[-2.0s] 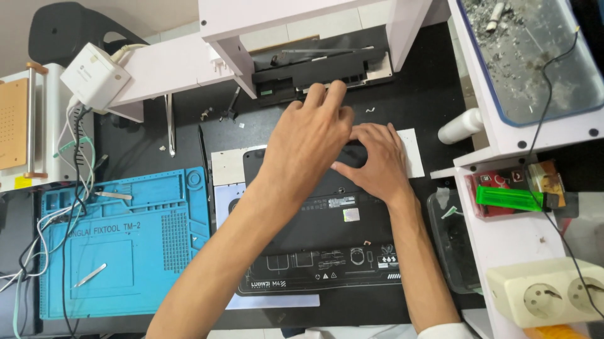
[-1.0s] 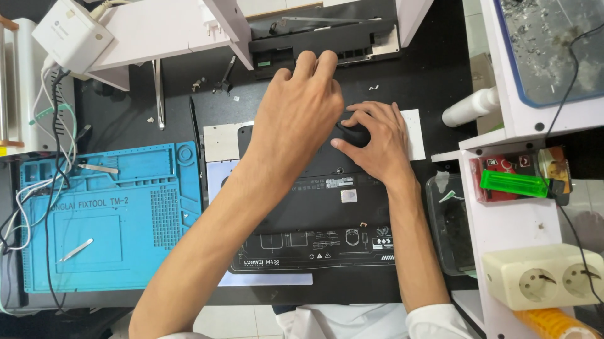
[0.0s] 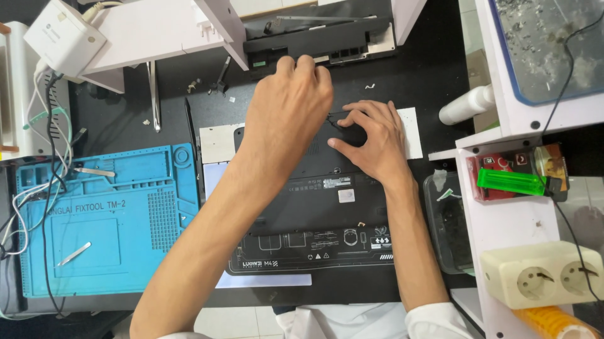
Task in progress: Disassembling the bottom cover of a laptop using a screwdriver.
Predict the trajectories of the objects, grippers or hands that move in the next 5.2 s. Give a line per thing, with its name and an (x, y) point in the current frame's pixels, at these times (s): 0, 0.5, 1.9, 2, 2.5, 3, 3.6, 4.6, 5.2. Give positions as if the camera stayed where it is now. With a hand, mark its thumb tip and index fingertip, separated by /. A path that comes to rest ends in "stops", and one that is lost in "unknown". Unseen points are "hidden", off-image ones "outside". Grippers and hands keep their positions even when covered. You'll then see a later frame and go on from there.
thin black screwdriver: (329, 121) (332, 122) (294, 78) (309, 84) (323, 82) (318, 84) (295, 88) (231, 126) (207, 122)
left hand: (299, 98)/(303, 89) (302, 110)/(310, 97) (285, 125)/(263, 122) (303, 133)/(279, 125) (313, 131)/(294, 119) (302, 131)/(288, 118) (282, 132)/(265, 122) (217, 133)/(215, 136) (196, 123)/(199, 119)
right hand: (332, 145)/(344, 129) (332, 144)/(345, 129) (333, 140)/(348, 111) (334, 141)/(347, 111) (334, 143)/(346, 111) (334, 143)/(347, 110) (334, 141)/(347, 109) (386, 117)/(380, 103) (302, 159)/(297, 131)

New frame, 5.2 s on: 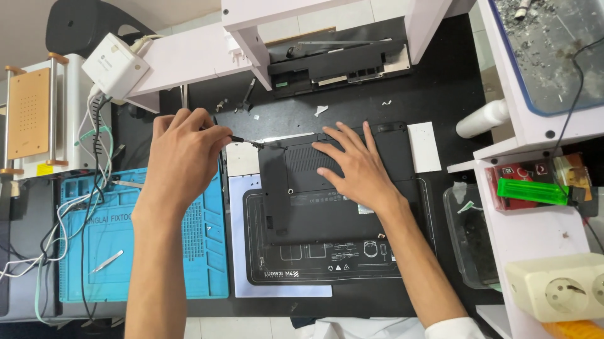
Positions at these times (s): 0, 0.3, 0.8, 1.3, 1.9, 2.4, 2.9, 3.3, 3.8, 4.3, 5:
thin black screwdriver: (234, 138) (243, 136) (274, 142) (280, 148) stops
left hand: (225, 139)/(227, 136) (233, 138)/(239, 134) (254, 143)/(255, 137) (261, 141)/(261, 136) (257, 142)/(261, 132) (257, 138)/(257, 130) (256, 145)/(260, 129) (267, 140)/(255, 129) (264, 138)/(265, 131) (260, 149)/(269, 129) (258, 144)/(258, 139)
right hand: (319, 173)/(315, 147) (318, 172)/(315, 147) (316, 173)/(315, 147) (316, 172)/(314, 147) (315, 173)/(314, 148) (315, 173)/(313, 148) (315, 173)/(313, 148) (316, 172)/(313, 148) (315, 172)/(314, 148) (316, 172)/(314, 147) (299, 184)/(293, 157)

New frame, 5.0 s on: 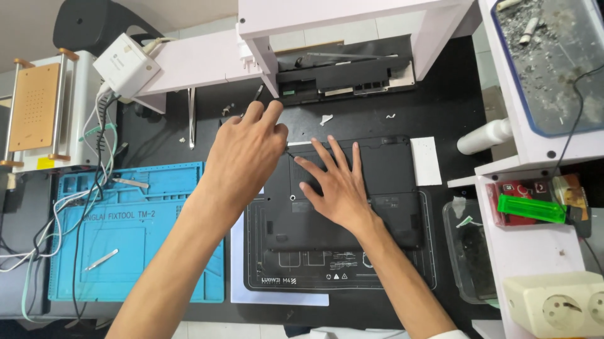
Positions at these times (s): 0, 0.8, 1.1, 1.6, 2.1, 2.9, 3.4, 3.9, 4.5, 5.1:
thin black screwdriver: (287, 152) (289, 152) (286, 147) (289, 151) (281, 149) (285, 147) (278, 142) (275, 143) stops
left hand: (266, 145)/(266, 141) (272, 147)/(273, 134) (261, 143)/(261, 137) (264, 145)/(264, 140) (263, 145)/(257, 137) (261, 143)/(273, 130) (256, 139)/(269, 125) (258, 139)/(259, 134) (255, 141)/(257, 133) (260, 141)/(262, 132)
right hand: (302, 187)/(297, 160) (304, 184)/(292, 160) (304, 184)/(293, 161) (299, 190)/(294, 161) (295, 192)/(296, 159) stops

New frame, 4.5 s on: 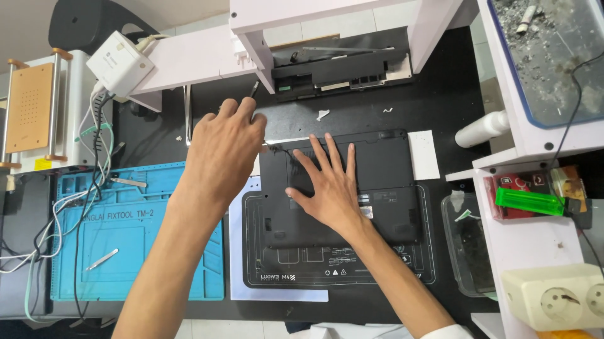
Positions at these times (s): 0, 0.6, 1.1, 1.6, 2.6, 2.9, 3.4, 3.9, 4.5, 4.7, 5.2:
left hand: (249, 140)/(251, 131) (254, 140)/(256, 131) (248, 140)/(258, 129) (247, 134)/(249, 128) (258, 141)/(253, 132) (251, 140)/(251, 138) (255, 140)/(260, 135) (251, 141)/(254, 136) (261, 137)/(261, 128) (255, 139)/(260, 128) (265, 132)/(255, 125)

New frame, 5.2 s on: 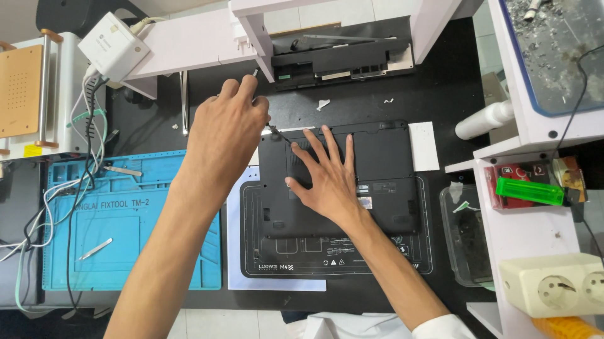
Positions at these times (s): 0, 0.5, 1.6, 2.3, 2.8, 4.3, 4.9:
left hand: (264, 118)/(254, 111) (261, 124)/(261, 110) (261, 121)/(253, 113) (261, 117)/(248, 115) (252, 123)/(259, 111) (243, 129)/(253, 117) (237, 130)/(249, 116)
right hand: (289, 183)/(295, 147) (289, 183)/(295, 147) (290, 182)/(297, 148) (290, 182)/(296, 146) (291, 182)/(297, 145) (311, 163)/(320, 136) (354, 142)/(368, 117)

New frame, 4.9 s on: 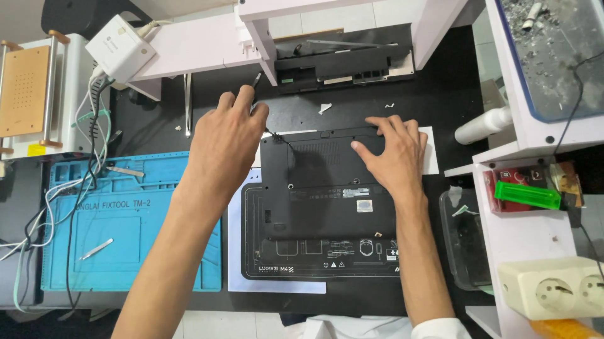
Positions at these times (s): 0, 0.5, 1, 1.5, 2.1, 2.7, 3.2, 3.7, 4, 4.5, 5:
left hand: (240, 133)/(252, 119) (245, 131)/(258, 117) (245, 131)/(257, 116) (244, 130)/(254, 118) (244, 127)/(253, 117) (244, 129)/(254, 119) (245, 127)/(255, 117) (245, 127)/(256, 117) (249, 126)/(257, 117) (250, 126)/(257, 116) (258, 129)/(257, 118)
right hand: (354, 147)/(368, 123) (353, 149)/(367, 122) (351, 161)/(369, 124) (346, 149)/(365, 128) (347, 138)/(364, 127) (353, 139)/(368, 124) (349, 136)/(366, 127) (352, 134)/(366, 128) (365, 131)/(372, 127) (358, 130)/(369, 124) (360, 131)/(370, 126)

